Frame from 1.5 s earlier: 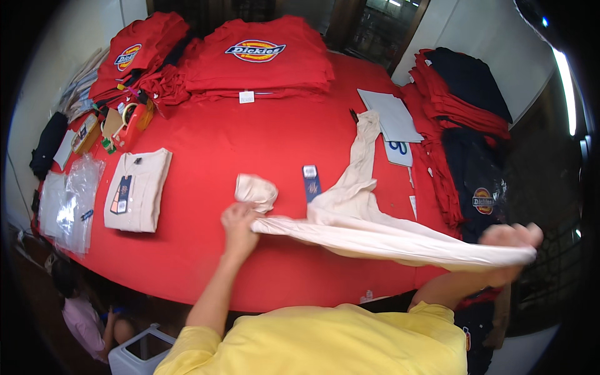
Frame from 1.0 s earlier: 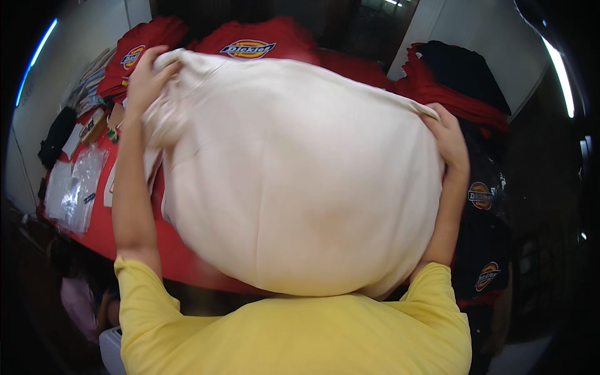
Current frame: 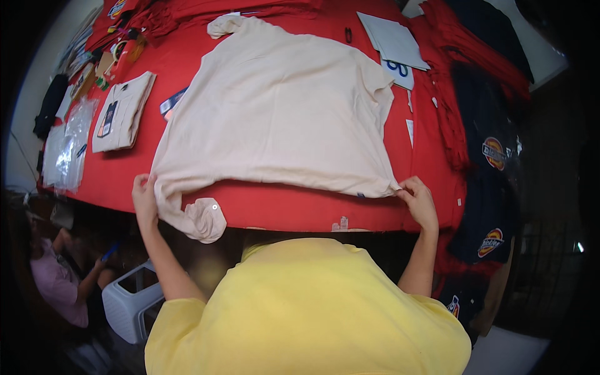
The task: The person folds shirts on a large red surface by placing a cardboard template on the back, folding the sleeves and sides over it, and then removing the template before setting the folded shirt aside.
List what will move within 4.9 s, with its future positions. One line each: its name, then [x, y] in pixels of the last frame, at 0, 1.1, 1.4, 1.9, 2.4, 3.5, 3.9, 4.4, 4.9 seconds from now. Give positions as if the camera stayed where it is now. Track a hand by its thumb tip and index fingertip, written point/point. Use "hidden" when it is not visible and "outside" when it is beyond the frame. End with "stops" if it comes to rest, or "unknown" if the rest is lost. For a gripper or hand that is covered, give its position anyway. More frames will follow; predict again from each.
cream long-sleeved shirt with hang tags: [281, 117] [275, 140] [274, 140] [277, 128] [279, 127] [280, 115] stops
black thread snips: [348, 35] [348, 35] [348, 35] [348, 35] [348, 35] [348, 35] [348, 35] [344, 32] [386, 67]
left hand: [153, 177]/[152, 177] [170, 160]/[162, 157] [163, 149]/[156, 142] [197, 71]/[191, 75] [215, 51]/[208, 52] stops
right hand: [397, 191]/[399, 187] [391, 227]/[403, 220] [400, 187]/[406, 182] [381, 76]/[389, 77] [377, 59]/[384, 52] [374, 44]/[375, 42] [377, 48]/[381, 44] [350, 45]/[352, 38] [391, 78]/[394, 72]

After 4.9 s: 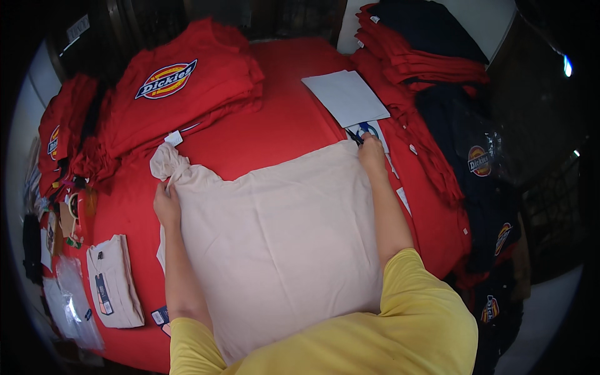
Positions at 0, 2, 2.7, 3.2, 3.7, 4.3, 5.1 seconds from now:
cream long-sleeved shirt with hang tags: [277, 244] [254, 280] [254, 280] [258, 266] [240, 291] [257, 294] [254, 292]
gray cardboard template: hidden [204, 299] [201, 300] [196, 303] [200, 295] [158, 296] [162, 295]
left hand: [171, 184]/[167, 186] [157, 314]/[152, 308] [218, 282]/[194, 270] [220, 281]/[195, 270] [218, 282]/[194, 270] [213, 286]/[176, 276] [217, 290]/[192, 277]
right hand: [362, 146]/[363, 138] [229, 232]/[225, 226] [231, 233]/[227, 224] [215, 177]/[219, 158] [198, 215]/[196, 207] [206, 286]/[191, 269] [158, 235]/[164, 235]

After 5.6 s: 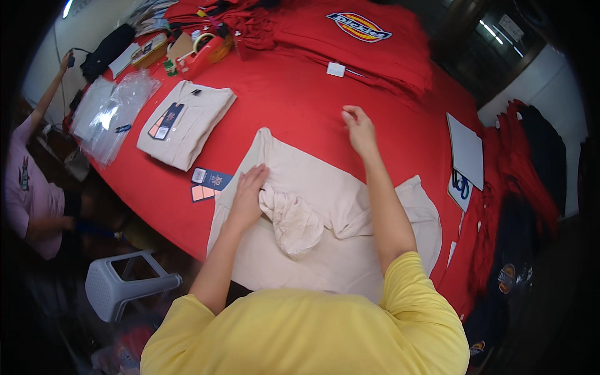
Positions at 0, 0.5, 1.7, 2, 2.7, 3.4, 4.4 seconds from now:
cream long-sleeved shirt with hang tags: [319, 220] [331, 233] [299, 223] [301, 223] [300, 222] [314, 210] [317, 231]
black thread snips: [456, 179] [453, 176] [258, 139] [256, 140] [255, 138] [455, 154] [447, 174]
left hand: [258, 196]/[258, 171] [250, 134]/[242, 124] [253, 133]/[252, 135] [250, 129]/[250, 133] [248, 127]/[248, 131] [146, 138]/[154, 139] [241, 216]/[258, 188]
right hand: [333, 113]/[336, 109] [453, 178]/[452, 173] [258, 145]/[264, 136] [258, 149]/[264, 140] [258, 145]/[262, 141] [452, 159]/[460, 153] [371, 193]/[363, 176]

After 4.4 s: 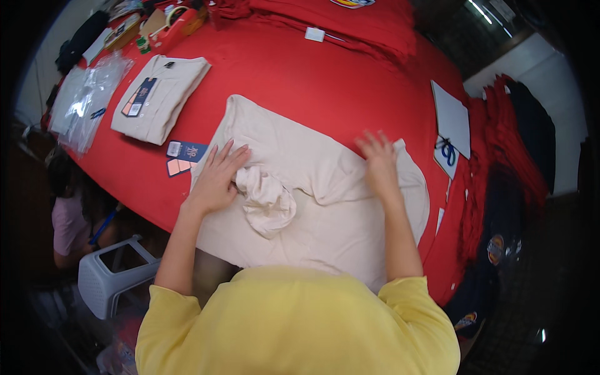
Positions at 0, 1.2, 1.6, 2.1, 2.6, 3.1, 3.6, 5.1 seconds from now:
cream long-sleeved shirt with hang tags: [309, 197] [312, 214] [296, 225] [306, 219] [297, 218] [293, 213] [291, 215] [350, 187]
left hand: [229, 182]/[247, 152] [240, 182]/[245, 162] [240, 176]/[243, 164] [250, 178]/[250, 152] [253, 178]/[253, 150] [228, 157]/[249, 142] [232, 156]/[247, 144] [237, 129]/[238, 120]
right hand: [366, 161]/[358, 143] [319, 216]/[326, 196] [261, 285]/[260, 277] [353, 203]/[359, 192] [387, 167]/[389, 164] [233, 218]/[231, 211] [163, 274]/[177, 264] [436, 200]/[436, 202]

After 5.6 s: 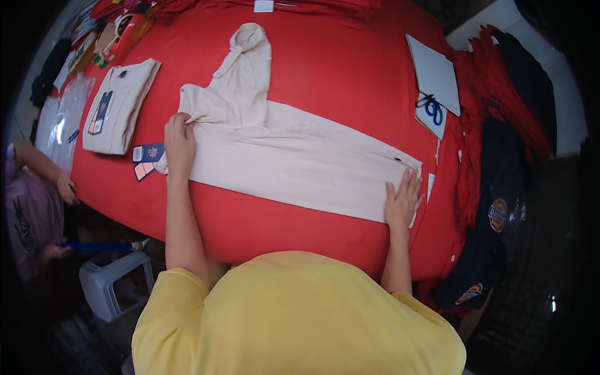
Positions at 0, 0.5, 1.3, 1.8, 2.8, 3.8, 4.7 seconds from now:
cream long-sleeved shirt with hang tags: [291, 155] [265, 142] [268, 154] [277, 149] [296, 159] [265, 147] [249, 141]
left hand: [189, 125]/[187, 117] [195, 123]/[196, 106] [192, 120]/[198, 105] [185, 114]/[190, 110] [279, 149]/[283, 141] [297, 134]/[299, 125] [326, 168]/[312, 149]
right hand: [385, 184]/[401, 170] [263, 58]/[239, 49] [298, 170]/[286, 165] [295, 183]/[277, 178] [402, 188]/[418, 187] [307, 181]/[308, 156] [365, 165]/[348, 162]

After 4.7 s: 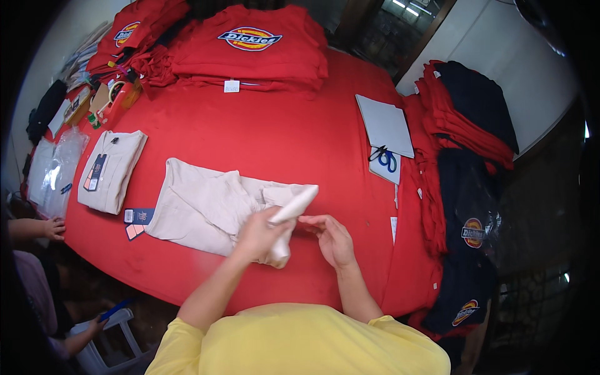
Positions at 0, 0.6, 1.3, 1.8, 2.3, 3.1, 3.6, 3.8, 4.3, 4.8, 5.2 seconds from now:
cream long-sleeved shirt with hang tags: [225, 208] [215, 212] [249, 214] [263, 209] [262, 210] [259, 216] [236, 255] [237, 246] stops
gray cardboard template: hidden hidden hidden hidden hidden hidden [233, 208] [233, 190] stops
left hand: [291, 227]/[279, 213] [179, 199]/[170, 199] [226, 241]/[219, 245] [237, 252]/[228, 244] [232, 251]/[225, 250] [232, 254]/[221, 247] [181, 213]/[181, 216] [195, 198]/[195, 198] [201, 195]/[202, 195] stops
right hand: [324, 220]/[310, 220] [292, 212]/[296, 194] [242, 193]/[248, 162] [260, 229]/[255, 207] [302, 241]/[306, 242] [301, 245]/[309, 240] [286, 200]/[285, 199] [271, 193]/[271, 191] [268, 194]/[268, 191] [250, 261]/[248, 232] [254, 247]/[249, 231]

